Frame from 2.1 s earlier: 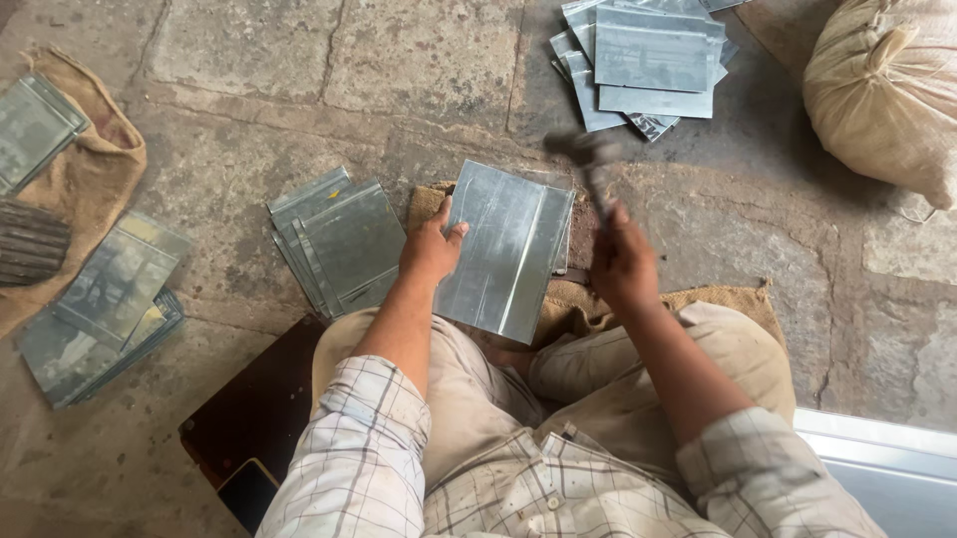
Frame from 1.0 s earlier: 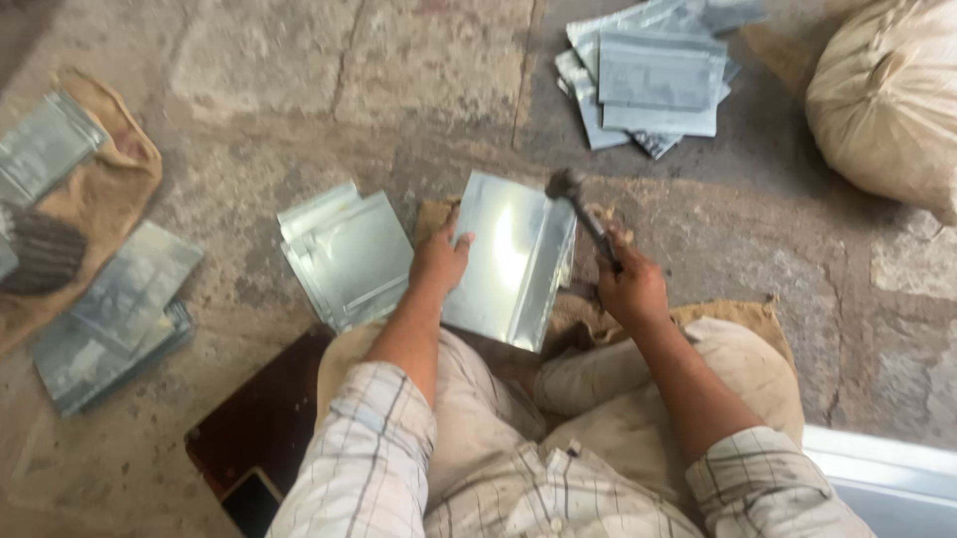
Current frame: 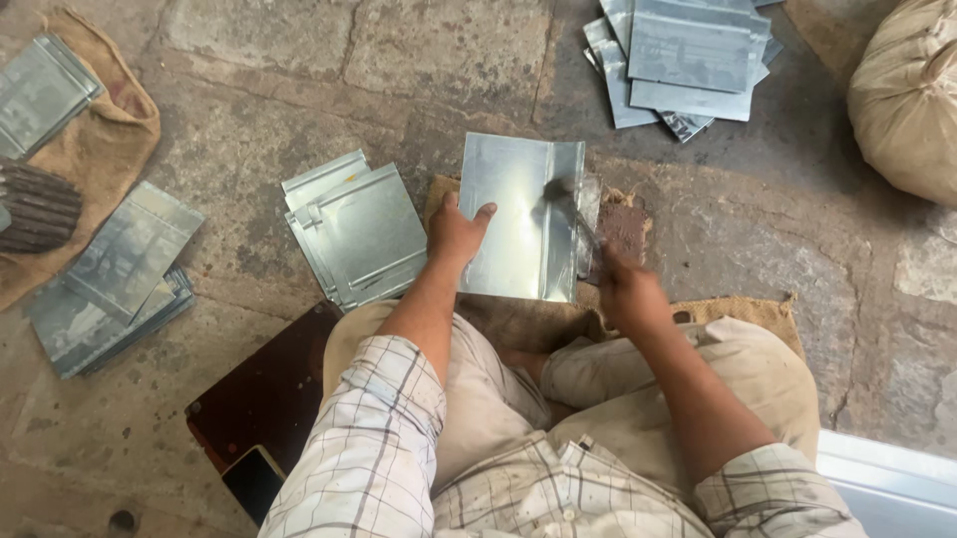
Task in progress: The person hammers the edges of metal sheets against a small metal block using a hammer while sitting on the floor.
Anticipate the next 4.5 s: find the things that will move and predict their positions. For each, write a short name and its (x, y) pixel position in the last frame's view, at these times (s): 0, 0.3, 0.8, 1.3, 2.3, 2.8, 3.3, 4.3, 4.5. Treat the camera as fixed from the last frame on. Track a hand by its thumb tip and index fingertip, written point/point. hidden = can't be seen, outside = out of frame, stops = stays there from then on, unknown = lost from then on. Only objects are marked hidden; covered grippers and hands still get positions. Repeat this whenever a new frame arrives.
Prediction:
metal hammer: (588, 233) (784, 105) (603, 208) (674, 253) (785, 93) (587, 235) (734, 274) (626, 196) (875, 280)
galvanized metal sheet with folded edge: (520, 217) (519, 214) (518, 212) (515, 207) (504, 195) (499, 192) (501, 189) (496, 183) (496, 183)
left hand: (494, 206)/(457, 198) (493, 204)/(466, 202) (489, 203)/(464, 201) (484, 199)/(457, 198) (471, 191)/(452, 195) (473, 192)/(448, 190) (471, 191)/(437, 183) (464, 186)/(443, 189) (465, 186)/(438, 183)
right hand: (609, 251)/(614, 217) (758, 170)/(799, 140) (622, 261)/(630, 238) (639, 255)/(645, 247) (761, 191)/(763, 196) (608, 290)/(615, 260) (691, 256)/(690, 256) (648, 256)/(663, 233) (887, 289)/(871, 280)

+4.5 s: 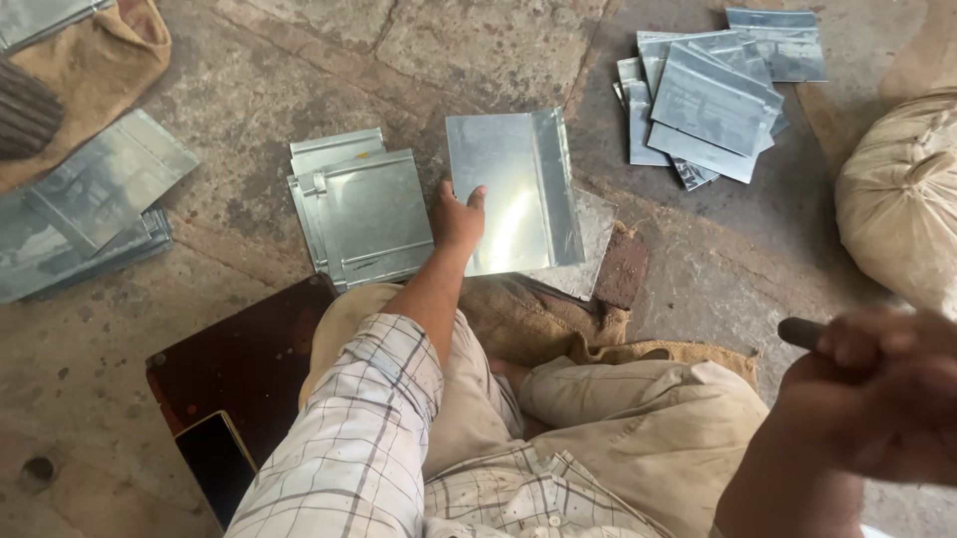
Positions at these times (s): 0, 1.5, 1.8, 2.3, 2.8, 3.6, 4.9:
metal hammer: (882, 353) (631, 312) (611, 301) (614, 317) (625, 324) (625, 323) (869, 410)
galvanized metal sheet with folded edge: (513, 191) (513, 191) (511, 190) (498, 196) (533, 233) (515, 208) (522, 189)
left hand: (483, 187)/(456, 179) (481, 185)/(458, 182) (480, 183)/(455, 179) (465, 182)/(452, 178) (483, 225)/(508, 204) (489, 198)/(458, 209) (510, 192)/(462, 191)
right hand: (893, 363)/(878, 353) (633, 339)/(627, 323) (615, 345)/(626, 317) (611, 338)/(604, 346) (621, 313)/(613, 314) (613, 323)/(616, 320) (827, 374)/(823, 359)

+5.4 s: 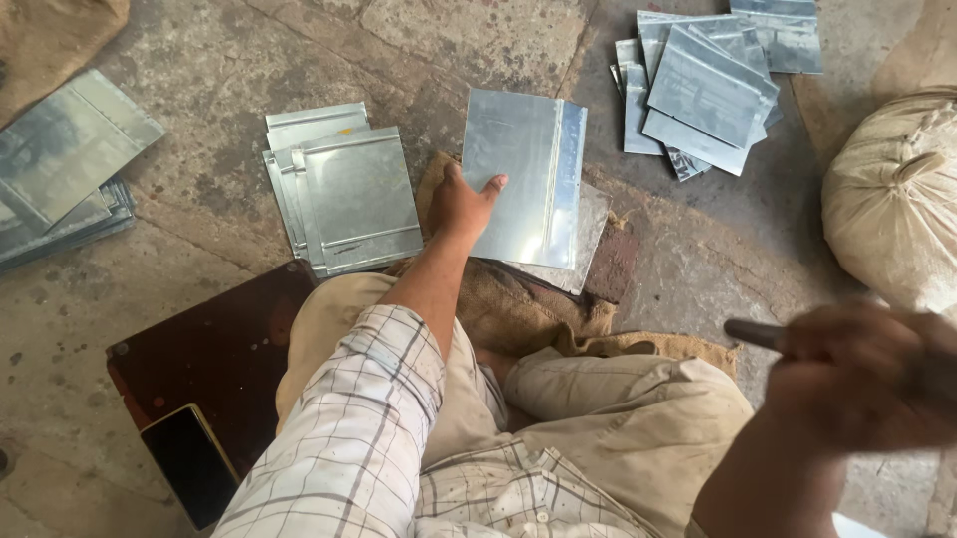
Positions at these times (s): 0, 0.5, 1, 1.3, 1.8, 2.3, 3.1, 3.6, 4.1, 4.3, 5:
metal hammer: (897, 363) (747, 240) (581, 278) (904, 352) (777, 239) (615, 268) (826, 243) (625, 256) (621, 284) (673, 228) (794, 236)
galvanized metal sheet with folded edge: (522, 178) (526, 182) (530, 181) (532, 191) (533, 194) (535, 193) (534, 200) (534, 205) (533, 207) (532, 212) (528, 217)
left hand: (506, 179)/(455, 171) (507, 180)/(458, 170) (508, 179)/(458, 168) (512, 186)/(464, 172) (512, 188)/(462, 167) (513, 190)/(460, 157) (513, 198)/(465, 156) (512, 203)/(465, 160) (511, 205)/(464, 159) (511, 209)/(468, 159) (508, 215)/(465, 168)
right hand: (809, 333)/(801, 339) (701, 293)/(704, 296) (593, 312)/(600, 307) (861, 329)/(863, 333) (728, 287)/(727, 287) (615, 302)/(617, 297) (749, 286)/(743, 285) (624, 295)/(625, 294) (628, 300)/(635, 293) (664, 285)/(667, 282) (743, 288)/(739, 290)

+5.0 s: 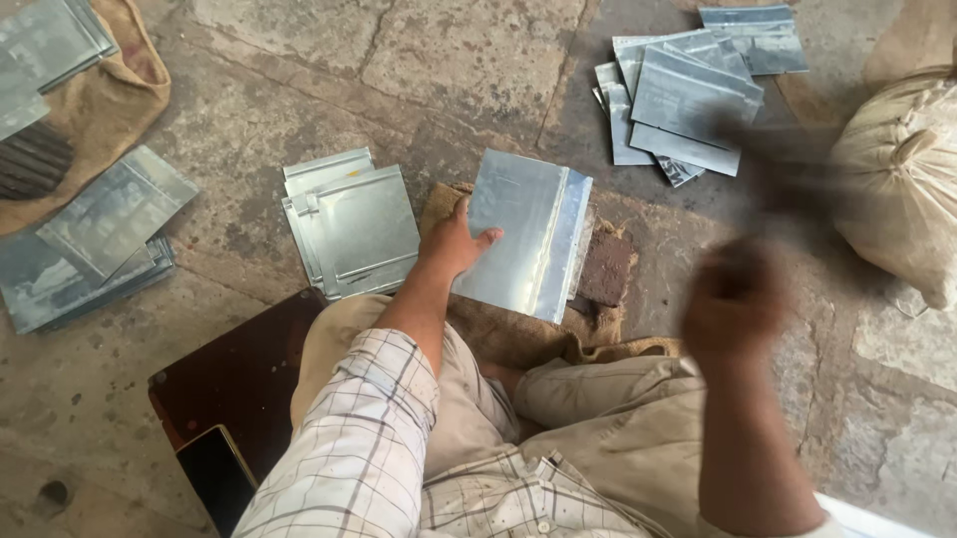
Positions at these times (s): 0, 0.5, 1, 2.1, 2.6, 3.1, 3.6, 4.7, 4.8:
metal hammer: (760, 217) (597, 257) (630, 289) (894, 321) (840, 280) (649, 219) (593, 264) (718, 271) (596, 242)
galvanized metal sheet with folded edge: (522, 233) (526, 231) (522, 238) (518, 249) (515, 252) (509, 253) (510, 260) stops
left hand: (502, 232)/(460, 194) (510, 224)/(456, 196) (506, 231)/(454, 202) (503, 244)/(451, 209) (502, 249)/(448, 214) (500, 251)/(446, 219) (497, 257)/(449, 219) (497, 258)/(455, 201) (497, 256)/(456, 200)
right hand: (720, 273)/(717, 276) (613, 298)/(616, 292) (628, 303)/(637, 291) (844, 307)/(830, 305) (759, 280)/(764, 286) (647, 278)/(650, 281) (607, 298)/(616, 293) (657, 267)/(667, 262) (616, 275)/(627, 257)

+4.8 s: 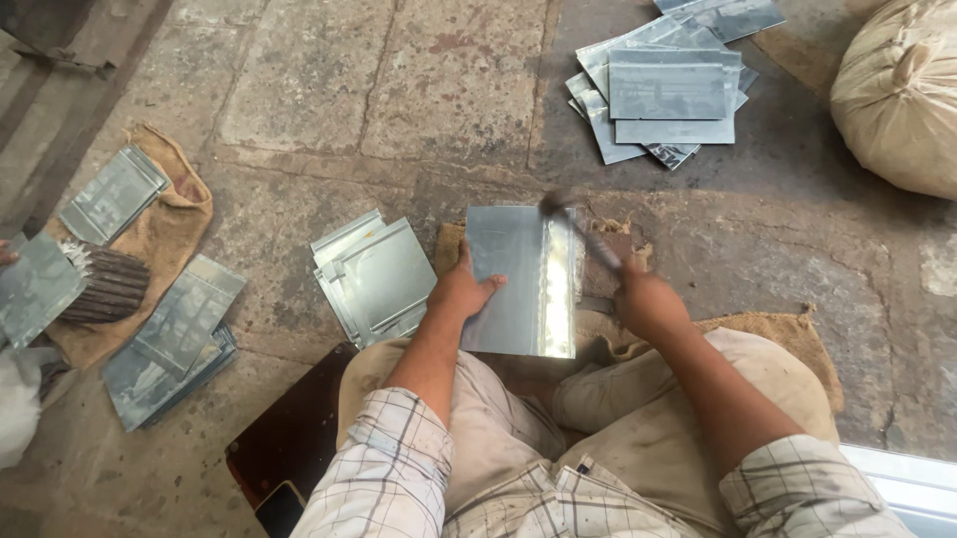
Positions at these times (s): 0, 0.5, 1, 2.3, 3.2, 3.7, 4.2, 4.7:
metal hammer: (594, 242) (625, 205) (592, 239) (581, 296) (622, 300) (624, 298) (639, 305) (645, 314)
galvanized metal sheet with folded edge: (519, 281) (519, 280) (515, 278) (487, 242) (572, 42) (674, 84) stops
left hand: (504, 277)/(456, 235) (503, 280)/(456, 238) (504, 274)/(453, 234) (466, 234)/(438, 240) (548, 155)/(547, 154) (456, 238)/(442, 253) (378, 270)/(360, 268) (441, 281)/(442, 277)
right hand: (621, 269)/(628, 249) (630, 246)/(636, 241) (615, 276)/(619, 262) (625, 340)/(622, 315) (610, 340)/(607, 342) (607, 337)/(610, 331) (628, 339)/(628, 336) (632, 347)/(631, 343)

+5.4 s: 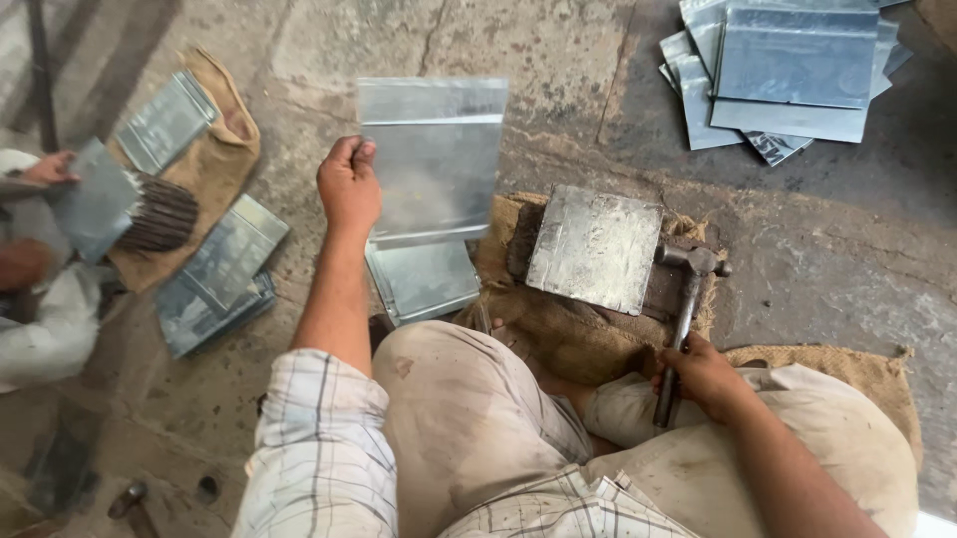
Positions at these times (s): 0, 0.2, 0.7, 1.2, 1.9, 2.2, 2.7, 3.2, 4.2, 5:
metal hammer: (685, 318) (680, 312) (674, 312) (680, 314) (780, 275) (896, 297) (729, 275) (721, 284) (788, 221) (673, 267)
galvanized metal sheet with two ridges: (429, 161) (471, 175) (559, 248) (558, 252) (528, 217) (524, 212) (525, 210) (524, 210) (532, 220) (536, 225)
left hand: (376, 145)/(383, 146) (395, 130)/(409, 134) (556, 169)/(549, 173) (530, 194)/(489, 161) (485, 211)/(448, 213) (485, 205)/(449, 209) (485, 203)/(448, 207) (482, 202)/(447, 205) (485, 201)/(456, 203) (488, 202)/(459, 203)
right hand: (664, 352)/(665, 349) (658, 345)/(657, 343) (652, 345)/(654, 340) (667, 324)/(663, 326) (757, 319)/(773, 302) (810, 311)/(805, 300) (693, 304)/(717, 280) (689, 315)/(710, 287) (740, 284)/(762, 260) (674, 291)/(692, 258)

